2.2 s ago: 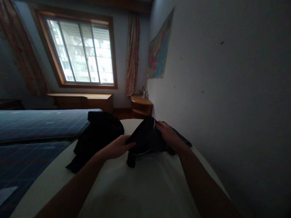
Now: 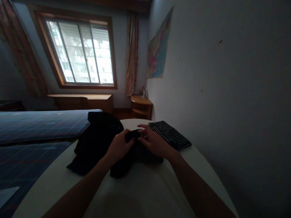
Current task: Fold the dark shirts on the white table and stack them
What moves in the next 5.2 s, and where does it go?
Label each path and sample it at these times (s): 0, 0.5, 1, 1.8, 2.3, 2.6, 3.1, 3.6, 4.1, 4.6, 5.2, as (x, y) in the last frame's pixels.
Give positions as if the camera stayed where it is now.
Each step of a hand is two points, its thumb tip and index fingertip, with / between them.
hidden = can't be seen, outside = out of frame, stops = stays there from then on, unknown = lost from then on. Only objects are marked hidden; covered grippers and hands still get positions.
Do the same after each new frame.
navy polo shirt with white trim: (135, 151) (133, 153) (133, 152) (138, 151) (138, 143) (136, 147) (138, 141) (139, 148) (137, 150) (140, 145) (139, 149)
left hand: (134, 138)/(133, 135) (131, 138)/(131, 135) (127, 135)/(128, 135) (133, 140)/(130, 133) (126, 129)/(132, 126) (129, 131)/(134, 126) (123, 129)/(125, 119) (128, 134)/(132, 124) (130, 137)/(131, 128) (125, 140)/(128, 125) (130, 140)/(136, 127)
right hand: (140, 139)/(138, 128) (132, 153)/(136, 143) (130, 148)/(138, 148) (145, 130)/(144, 131) (154, 121)/(152, 122) (139, 138)/(146, 121) (153, 132)/(151, 121) (151, 135)/(150, 129) (145, 157)/(144, 151) (167, 135)/(164, 135) (148, 141)/(149, 142)

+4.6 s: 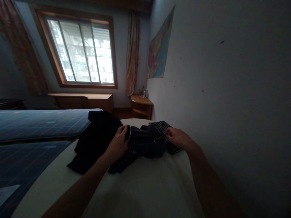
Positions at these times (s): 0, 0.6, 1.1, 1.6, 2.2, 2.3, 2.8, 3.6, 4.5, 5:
navy polo shirt with white trim: (141, 145) (139, 149) (148, 142) (149, 149) (149, 145) (151, 141) (146, 138) (146, 152) (147, 182) (149, 186)
left hand: (126, 140)/(129, 125) (131, 140)/(137, 126) (128, 139)/(129, 126) (126, 155)/(127, 152) (135, 145)/(136, 132) (130, 145)/(133, 137) (124, 123)/(125, 122) (136, 161)/(139, 151) (123, 175)/(128, 169) outside/(131, 197)
right hand: (168, 135)/(165, 135) (149, 141)/(150, 142) (185, 113)/(185, 114) (175, 123)/(176, 120) (149, 127)/(146, 128) (157, 119)/(155, 118) (170, 113)/(168, 113) (147, 158)/(147, 143) (171, 186)/(156, 163) (174, 192)/(166, 178)

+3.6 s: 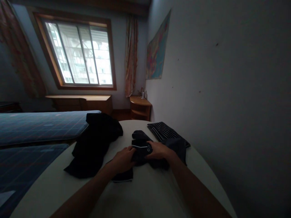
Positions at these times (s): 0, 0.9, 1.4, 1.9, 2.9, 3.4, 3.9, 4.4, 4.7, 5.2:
navy polo shirt with white trim: (145, 154) (146, 185) (147, 188) (148, 188) (143, 157) (142, 156) (139, 154) (139, 146) (142, 152) (141, 151)
left hand: (135, 163)/(138, 152) (121, 178)/(126, 171) outside/(129, 200) (106, 213)/(116, 206) (136, 145)/(137, 142) (129, 160)/(132, 162) (121, 165)/(127, 157) (107, 147)/(109, 147) (105, 151)/(108, 148) (119, 163)/(123, 157)
right hand: (146, 160)/(146, 144) (169, 188)/(154, 165) (172, 194)/(164, 180) (178, 186)/(177, 183) (159, 131)/(161, 128) (169, 129)/(168, 127) (152, 158)/(148, 147) (167, 152)/(163, 152) (170, 154)/(163, 152) (148, 186)/(145, 182)

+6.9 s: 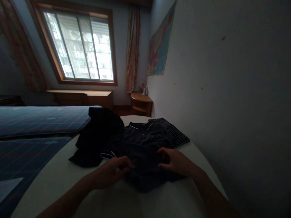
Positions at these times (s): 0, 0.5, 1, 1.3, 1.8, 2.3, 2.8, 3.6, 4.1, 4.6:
navy polo shirt with white trim: (143, 154) (139, 167) (141, 169) (139, 169) (138, 168) (138, 167) (139, 167) (139, 167) (139, 160) (139, 162)
left hand: (129, 170)/(133, 170) (110, 204)/(116, 198) (121, 170)/(127, 158) (118, 159)/(120, 155) (107, 145)/(106, 142) (112, 147)/(110, 147) (115, 145)/(117, 151) (108, 146)/(111, 145) (104, 115)/(109, 115) (108, 124)/(112, 120)
right hand: (161, 165)/(159, 153) (178, 187)/(168, 187) (163, 153)/(155, 145) (159, 157)/(151, 152) (169, 156)/(163, 155) (173, 147)/(169, 147) (168, 141)/(169, 142) (167, 140)/(166, 134) (180, 120)/(178, 114) (178, 135)/(175, 131)

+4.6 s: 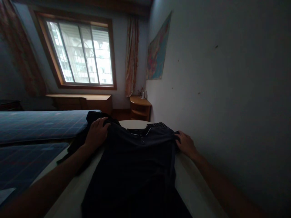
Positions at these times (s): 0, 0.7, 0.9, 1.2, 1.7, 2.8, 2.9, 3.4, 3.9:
navy polo shirt with white trim: (137, 170) (141, 175) (140, 176) (140, 176) (144, 177) (142, 176) (142, 176) (144, 175) (143, 171)
left hand: (105, 130)/(109, 126) (98, 171)/(99, 165) (95, 171)/(99, 165) (98, 155)/(100, 158) (111, 196)/(119, 184) outside outside outside/(135, 198) (114, 148)/(113, 139)
right hand: (177, 140)/(174, 136) (188, 165)/(184, 168) (184, 175)/(179, 171) (182, 182)/(178, 184) (183, 182)/(176, 183) outside outside outside outside/(130, 197)

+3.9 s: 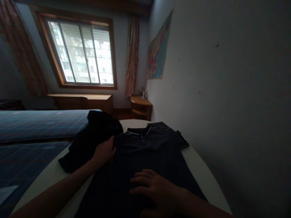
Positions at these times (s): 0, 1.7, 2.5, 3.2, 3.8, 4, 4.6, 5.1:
navy polo shirt with white trim: (143, 170) (143, 170) (143, 170) (142, 166) (142, 163) (143, 162) stops
left hand: (115, 146)/(114, 138) (110, 138)/(109, 134) (112, 132)/(111, 129) (120, 151)/(119, 144) (103, 140)/(105, 136) (111, 148)/(117, 146) (108, 146)/(114, 145) (109, 145)/(112, 141)

